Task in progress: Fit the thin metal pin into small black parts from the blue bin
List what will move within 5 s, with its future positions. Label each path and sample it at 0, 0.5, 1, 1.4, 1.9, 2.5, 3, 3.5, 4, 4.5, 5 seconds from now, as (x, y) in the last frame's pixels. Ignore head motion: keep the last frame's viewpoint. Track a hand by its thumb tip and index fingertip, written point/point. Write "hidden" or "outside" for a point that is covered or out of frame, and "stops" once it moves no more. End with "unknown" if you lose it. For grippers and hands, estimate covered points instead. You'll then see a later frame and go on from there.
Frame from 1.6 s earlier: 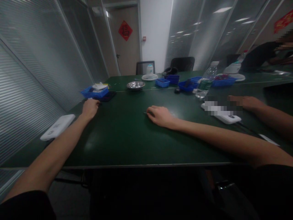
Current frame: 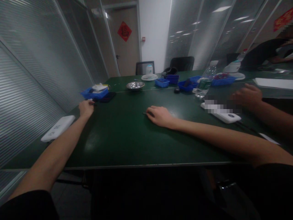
small black part: (96, 104) (96, 104) (124, 108) (138, 116) (138, 117) (140, 119) (141, 119) (127, 112) (97, 107) stops
right hand: (147, 115)/(147, 114) (147, 115)/(147, 114) (146, 117)/(146, 115) (146, 118)/(144, 116) (146, 119)/(143, 116) (146, 121)/(142, 117) (145, 118)/(142, 115) stops

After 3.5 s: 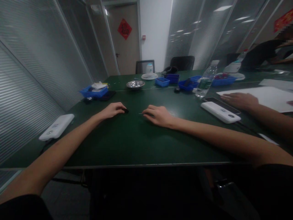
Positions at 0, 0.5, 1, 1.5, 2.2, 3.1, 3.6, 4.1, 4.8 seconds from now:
small black part: (126, 111) (97, 105) (96, 105) (98, 105) (101, 106) (139, 118) (140, 118) (140, 120) (131, 111)
left hand: (124, 112)/(126, 110) (96, 107)/(93, 105) (90, 105)/(88, 105) unknown

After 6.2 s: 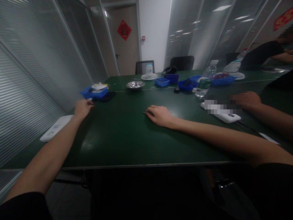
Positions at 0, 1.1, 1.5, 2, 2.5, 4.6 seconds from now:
small black part: (92, 106) (137, 116) (139, 117) (141, 118) (140, 117) (95, 105)
left hand: (94, 106)/(94, 104) (136, 118)/(140, 113) (137, 118)/(140, 116) (139, 121)/(142, 116) (139, 119)/(142, 116) (95, 106)/(96, 103)

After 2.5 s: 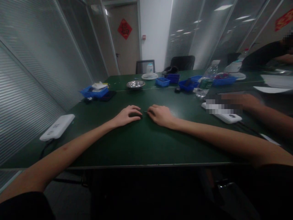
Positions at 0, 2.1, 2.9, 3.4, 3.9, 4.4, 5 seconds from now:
small black part: (141, 117) (95, 104) (117, 105) (138, 115) (139, 116) (139, 117) (141, 118)
left hand: (140, 119)/(142, 115) (95, 105)/(96, 102) (117, 107)/(119, 102) (137, 117)/(140, 112) (137, 118)/(141, 113) (137, 118)/(141, 114) (141, 121)/(144, 115)
right hand: (148, 113)/(148, 112) (148, 114)/(148, 113) (147, 116)/(146, 114) (146, 118)/(144, 116) stops

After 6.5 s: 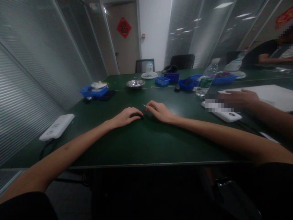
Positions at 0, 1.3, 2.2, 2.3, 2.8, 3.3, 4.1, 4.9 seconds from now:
thin metal pin: (145, 106) (144, 108) (144, 108) (144, 108) (144, 109) (143, 110) (141, 114) (144, 114)
small black part: (142, 117) (97, 103) (94, 105) (94, 105) (93, 105) (108, 108) (139, 116) (140, 116)
left hand: (139, 118)/(144, 116) (98, 105)/(98, 101) unknown
right hand: (148, 108)/(147, 109) (148, 110)/(147, 111) (148, 111)/(147, 111) (148, 111)/(147, 111) (148, 111)/(146, 111) (147, 112)/(146, 112) (146, 117)/(144, 114) (148, 116)/(147, 114)

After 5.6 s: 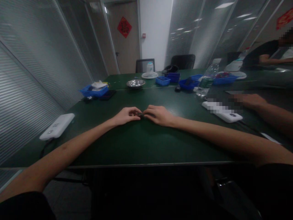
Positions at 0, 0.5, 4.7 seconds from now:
thin metal pin: (142, 114) (147, 109) hidden
small black part: (141, 117) (141, 116) (130, 111)
left hand: (140, 119)/(142, 114) (140, 118)/(140, 115) (128, 111)/(129, 109)
right hand: (146, 117)/(143, 115) (149, 111)/(149, 111) (155, 127)/(149, 122)

